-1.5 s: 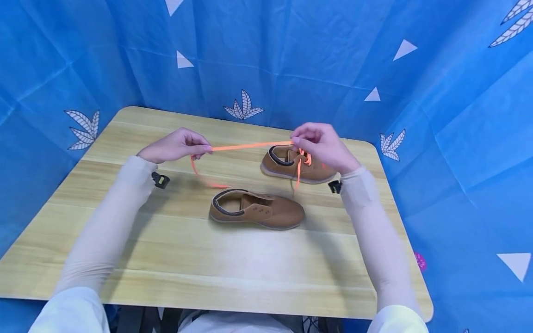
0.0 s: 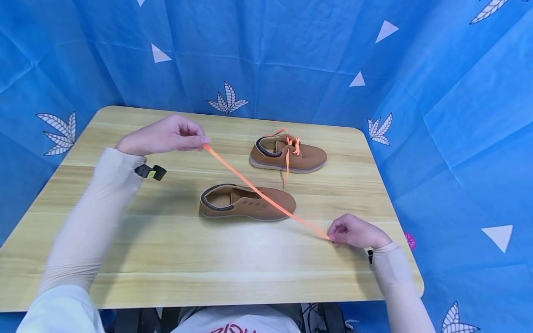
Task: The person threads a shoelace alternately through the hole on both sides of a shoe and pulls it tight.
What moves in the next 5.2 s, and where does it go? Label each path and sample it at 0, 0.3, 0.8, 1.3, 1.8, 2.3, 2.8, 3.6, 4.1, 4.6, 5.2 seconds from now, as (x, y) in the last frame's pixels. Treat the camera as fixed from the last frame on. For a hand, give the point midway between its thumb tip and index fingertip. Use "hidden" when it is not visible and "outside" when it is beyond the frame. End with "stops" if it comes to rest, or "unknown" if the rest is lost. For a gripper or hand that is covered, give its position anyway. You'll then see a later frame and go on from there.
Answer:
orange shoelace: (268, 200) (274, 221) (270, 221) (277, 224) (270, 248) (270, 251) (270, 251) (268, 240) (269, 231) (263, 222) (258, 219)
left hand: (199, 146) (214, 154) (251, 178) (255, 195) (257, 193) (250, 200) (250, 204) (250, 194) (254, 189) (257, 173) (250, 190)
right hand: (328, 240) (324, 246) (266, 177) (258, 206) (262, 213) (262, 219) (260, 221) (254, 215) (260, 216) (259, 185) (260, 164)

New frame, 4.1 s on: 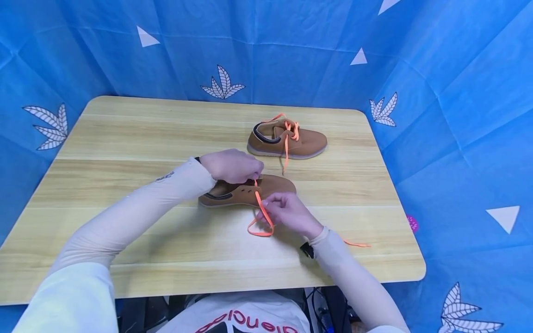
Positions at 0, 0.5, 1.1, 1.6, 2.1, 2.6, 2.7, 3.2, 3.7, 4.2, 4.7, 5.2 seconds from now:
orange shoelace: (266, 222) (260, 213) (254, 210) (258, 207) (258, 207) (250, 204) (250, 204) (250, 204) (250, 203) (251, 202) (251, 200) (247, 199)
left hand: (250, 180) (253, 163) (246, 180) (246, 180) (244, 175) (246, 169) (247, 169) (247, 169) (252, 164) (249, 163) (246, 142) (250, 124)
right hand: (257, 207) (255, 175) (255, 154) (261, 134) (253, 163) (251, 176) (252, 177) (253, 177) (250, 176) (252, 173) (255, 180) (256, 186)

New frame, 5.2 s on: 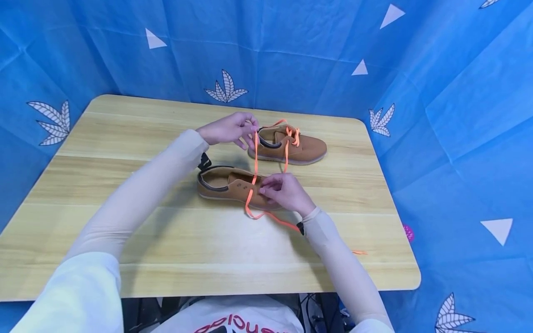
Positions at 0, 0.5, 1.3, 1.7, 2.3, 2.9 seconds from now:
orange shoelace: (248, 202) (248, 201) (249, 199) (251, 196) (252, 192) (254, 178)
left hand: (254, 129) (262, 130) (239, 173) (234, 171) stops
right hand: (257, 189) (254, 166) (257, 139) (257, 126) (256, 100) (252, 70)

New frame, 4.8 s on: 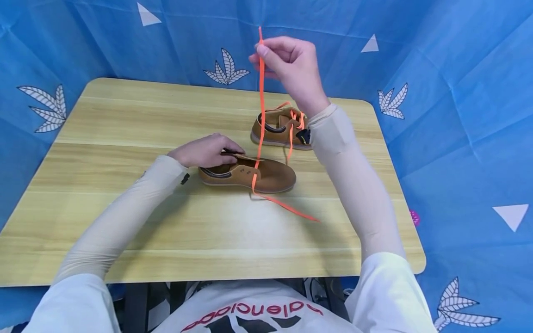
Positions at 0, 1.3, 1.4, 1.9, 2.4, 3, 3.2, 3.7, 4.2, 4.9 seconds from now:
orange shoelace: hidden (257, 165) (257, 165) (258, 165) (256, 165) (255, 167) (255, 167) (256, 166) (254, 167) (252, 176)

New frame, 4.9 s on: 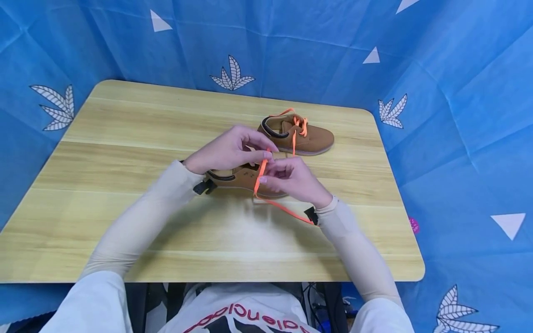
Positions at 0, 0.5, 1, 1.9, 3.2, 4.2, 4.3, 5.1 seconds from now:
left hand: (270, 155) (279, 170) (252, 167) (247, 172) (239, 148) (227, 100) (226, 97) (223, 86)
right hand: (258, 179) (253, 190) (261, 182) (251, 184) (251, 180) (252, 181) (252, 181) (259, 176)

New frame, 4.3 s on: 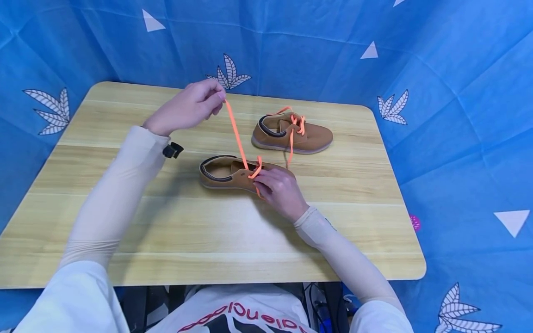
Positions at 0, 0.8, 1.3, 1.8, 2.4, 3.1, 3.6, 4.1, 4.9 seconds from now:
left hand: (220, 98) (216, 86) (212, 87) (207, 82) (201, 122) (199, 148) (222, 143) (251, 172) (252, 162)
right hand: (249, 182) (256, 177) (260, 170) (258, 174) (260, 168) (255, 158) stops

